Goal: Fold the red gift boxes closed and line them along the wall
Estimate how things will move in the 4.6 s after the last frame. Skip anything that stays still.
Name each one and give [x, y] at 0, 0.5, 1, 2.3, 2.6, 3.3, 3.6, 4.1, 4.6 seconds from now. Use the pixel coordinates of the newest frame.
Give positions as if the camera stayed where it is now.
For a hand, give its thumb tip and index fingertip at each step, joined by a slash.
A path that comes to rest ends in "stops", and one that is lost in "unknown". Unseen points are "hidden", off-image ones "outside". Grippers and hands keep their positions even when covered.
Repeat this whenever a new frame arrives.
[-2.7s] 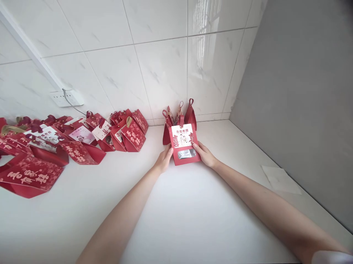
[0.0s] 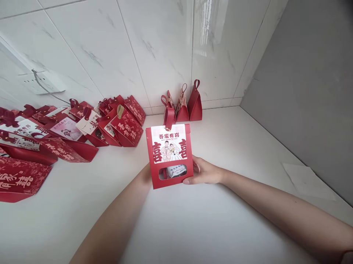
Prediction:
red gift box with window and white couple label: [170, 155] [173, 168] [189, 132] [183, 126] [202, 149] [143, 122] [143, 121] outside [67, 150]
right hand: [186, 184]/[175, 162] [186, 190]/[175, 168] [192, 152]/[194, 139] [186, 158]/[188, 142] [187, 163]/[186, 147] [189, 155]/[186, 150] stops

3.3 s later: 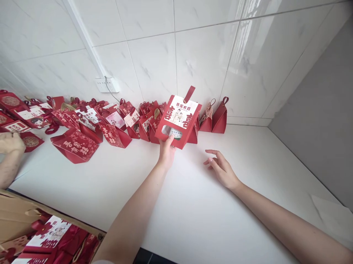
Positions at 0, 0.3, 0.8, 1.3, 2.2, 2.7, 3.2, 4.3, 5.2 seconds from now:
red gift box with window and white couple label: [178, 122] [177, 121] [71, 158] [119, 132] [44, 131] hidden hidden hidden hidden
red floral gift box with gold ribbon: [156, 125] [156, 125] [156, 125] [156, 125] [156, 125] [156, 125] [162, 127] [210, 152] [210, 153]
left hand: [172, 134]/[168, 125] [169, 132]/[164, 124] [108, 143]/[102, 135] [109, 136]/[130, 131] [105, 139]/[109, 134] [145, 133]/[137, 132] [167, 141]/[157, 135] [198, 162]/[198, 149] [199, 162]/[200, 150]
right hand: [210, 157]/[207, 153] [210, 158]/[207, 154] [211, 157]/[207, 154] [210, 158]/[207, 154] [209, 158]/[206, 154] [208, 159]/[206, 155] [207, 159]/[205, 155] [229, 145]/[226, 137] [232, 146]/[230, 139]

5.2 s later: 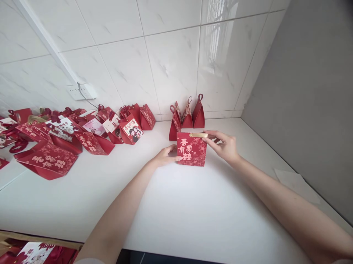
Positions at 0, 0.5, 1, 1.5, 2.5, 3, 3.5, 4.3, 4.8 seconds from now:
red gift box with window and white couple label: hidden hidden hidden hidden [51, 180] [62, 177] [116, 162] [177, 146] [179, 149]
red floral gift box with gold ribbon: [191, 149] [191, 150] [185, 155] [185, 156] [149, 127] stops
left hand: [181, 159]/[182, 147] [181, 155]/[181, 145] [188, 145]/[187, 145] [183, 145]/[187, 149] [36, 128]/outside [52, 143]/[44, 154] unknown
right hand: [206, 139]/[205, 133] [203, 149]/[205, 131] [196, 151]/[192, 137] [196, 149]/[187, 141] [195, 158]/[188, 148] [195, 160]/[189, 149] [196, 159]/[188, 150] [193, 151]/[187, 147] [189, 162]/[189, 141]

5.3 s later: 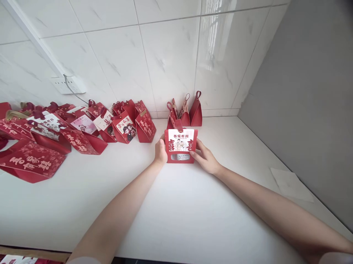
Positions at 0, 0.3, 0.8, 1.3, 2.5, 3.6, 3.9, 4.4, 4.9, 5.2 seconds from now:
red gift box with window and white couple label: [181, 145] [189, 151] [190, 149] [193, 148] [193, 150] [189, 146] [189, 139] [189, 137] [196, 142] [201, 138]
right hand: [191, 153]/[193, 134] [198, 148]/[202, 131] [197, 144]/[185, 136] [202, 137]/[199, 117] [215, 144]/[214, 137] [204, 135]/[204, 132] [199, 146]/[193, 139] [199, 145]/[194, 139] [208, 136]/[200, 138] [211, 135]/[206, 140]

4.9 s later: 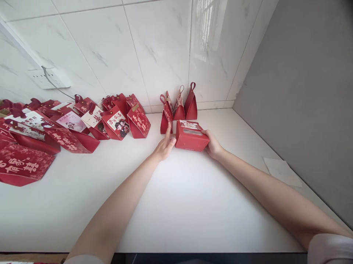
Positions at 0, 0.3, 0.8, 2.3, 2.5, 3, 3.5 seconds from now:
red gift box with window and white couple label: [191, 136] [195, 132] [195, 127] [183, 132] [183, 134] [181, 138] [184, 139]
left hand: [176, 139]/[174, 126] [183, 146]/[181, 129] [182, 142]/[180, 129] [172, 133]/[176, 131] [174, 131]/[180, 130] [172, 133]/[178, 133] [182, 142]/[181, 143]
right hand: [202, 129]/[195, 132] [206, 128]/[201, 133] [202, 132]/[210, 120] [195, 137]/[195, 125] [188, 149]/[191, 127] [192, 139]/[192, 138] [194, 137]/[194, 136]

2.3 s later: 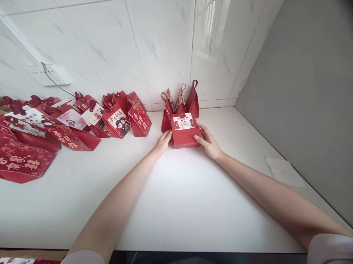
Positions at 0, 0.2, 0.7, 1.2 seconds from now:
red gift box with window and white couple label: [185, 131] [185, 132] [183, 137] [185, 138]
left hand: [174, 131]/[177, 130] [175, 130]/[182, 129] [173, 132]/[179, 132] [184, 140]/[182, 142]
right hand: [196, 135]/[196, 123] [190, 148]/[192, 125] [193, 138]/[193, 137] [196, 135]/[195, 134]

